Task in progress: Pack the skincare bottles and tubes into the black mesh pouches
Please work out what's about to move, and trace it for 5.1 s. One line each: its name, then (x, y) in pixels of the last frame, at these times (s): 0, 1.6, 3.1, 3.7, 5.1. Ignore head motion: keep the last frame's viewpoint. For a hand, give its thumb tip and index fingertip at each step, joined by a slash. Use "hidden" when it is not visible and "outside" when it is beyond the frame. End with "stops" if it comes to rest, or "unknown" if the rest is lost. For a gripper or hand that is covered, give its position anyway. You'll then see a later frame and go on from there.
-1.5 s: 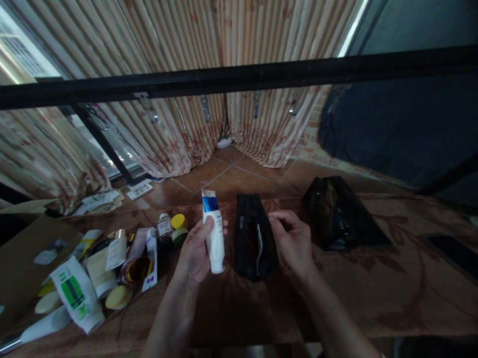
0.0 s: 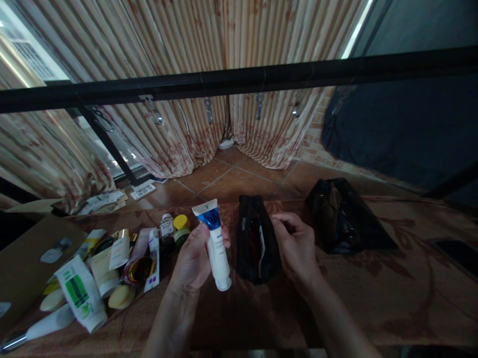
white tube with blue band: (215, 245) hidden (208, 228) (216, 228) (218, 232)

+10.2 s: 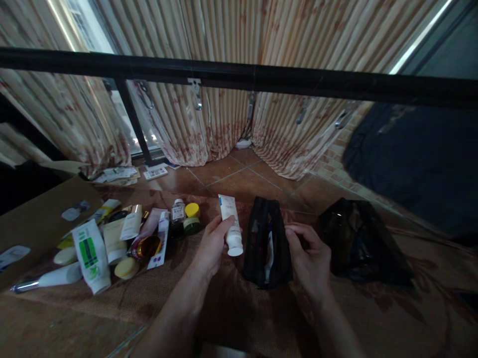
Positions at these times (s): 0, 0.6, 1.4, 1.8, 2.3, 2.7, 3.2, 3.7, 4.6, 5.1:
white tube with blue band: (231, 224) (231, 224) (231, 224) (231, 224) (232, 223) (233, 221) (232, 217) (231, 212) stops
left hand: (238, 217)/(236, 221) (233, 214)/(235, 221) (233, 212)/(235, 221) (235, 214)/(236, 220) (237, 216)/(237, 219) (240, 220)/(238, 216) (243, 225)/(238, 212) (246, 234)/(239, 213) (241, 225)/(237, 212) (235, 217)/(234, 212)

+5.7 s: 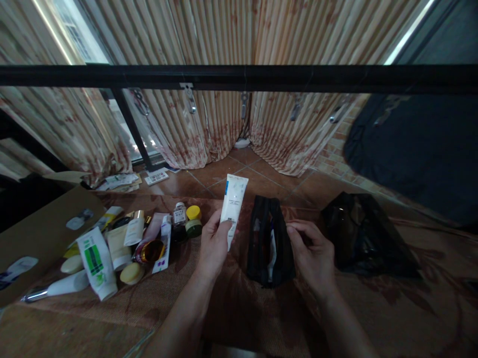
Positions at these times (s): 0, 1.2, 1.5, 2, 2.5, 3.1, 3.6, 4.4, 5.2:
white tube with blue band: (232, 210) (244, 212) (241, 213) (251, 224) (256, 247) (263, 253) (273, 247) (269, 244) (270, 245)
left hand: (234, 220)/(235, 212) (248, 233)/(243, 210) (244, 222)/(244, 218) (250, 230)/(254, 220) (261, 245)/(260, 223) (270, 243)/(269, 228) (267, 227)/(261, 213) (270, 266)/(265, 224) (262, 253)/(261, 240)

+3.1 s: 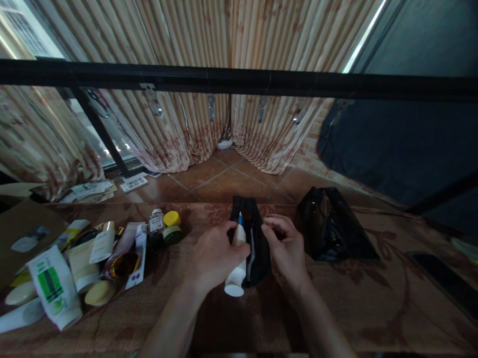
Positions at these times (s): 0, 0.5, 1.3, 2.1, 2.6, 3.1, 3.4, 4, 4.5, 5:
white tube with blue band: (238, 254) (250, 246) (243, 244) (244, 244) (239, 242) (244, 232) (240, 232) (239, 239) (251, 227) (252, 237)
left hand: (246, 243)/(245, 229) (244, 227)/(238, 214) (248, 265)/(243, 224) (241, 254)/(240, 241) (244, 246)/(236, 212) (251, 264)/(251, 248) (243, 246)/(243, 234) (242, 217)/(243, 211) (250, 239)/(250, 213) (233, 248)/(250, 225)

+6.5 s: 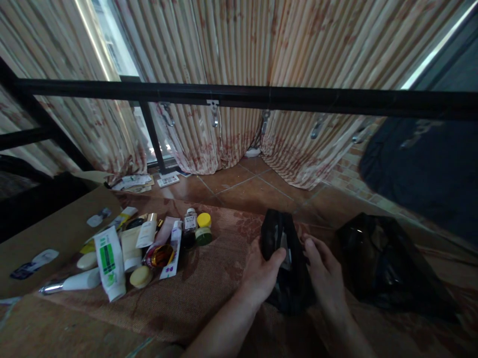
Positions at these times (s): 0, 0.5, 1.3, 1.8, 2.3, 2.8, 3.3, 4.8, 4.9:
white tube with slim silver cap: (73, 282) (73, 282) (73, 282) (73, 282) (73, 282) (73, 282) (73, 282) (91, 282) (81, 282)
left hand: (280, 249)/(268, 236) (276, 254)/(267, 230) (278, 255)/(272, 232) (280, 254)/(275, 232) (276, 251)/(273, 230) (262, 250)/(274, 234) (255, 247)/(268, 239) (90, 292)/(101, 270) (60, 304)/(74, 282)
right hand: (307, 242)/(301, 237) (302, 249)/(302, 246) (296, 250)/(295, 248) (299, 250)/(297, 247) (297, 255)/(296, 249) (307, 255)/(299, 246) (309, 254)/(301, 241) (305, 258)/(302, 245) (305, 257)/(302, 244)

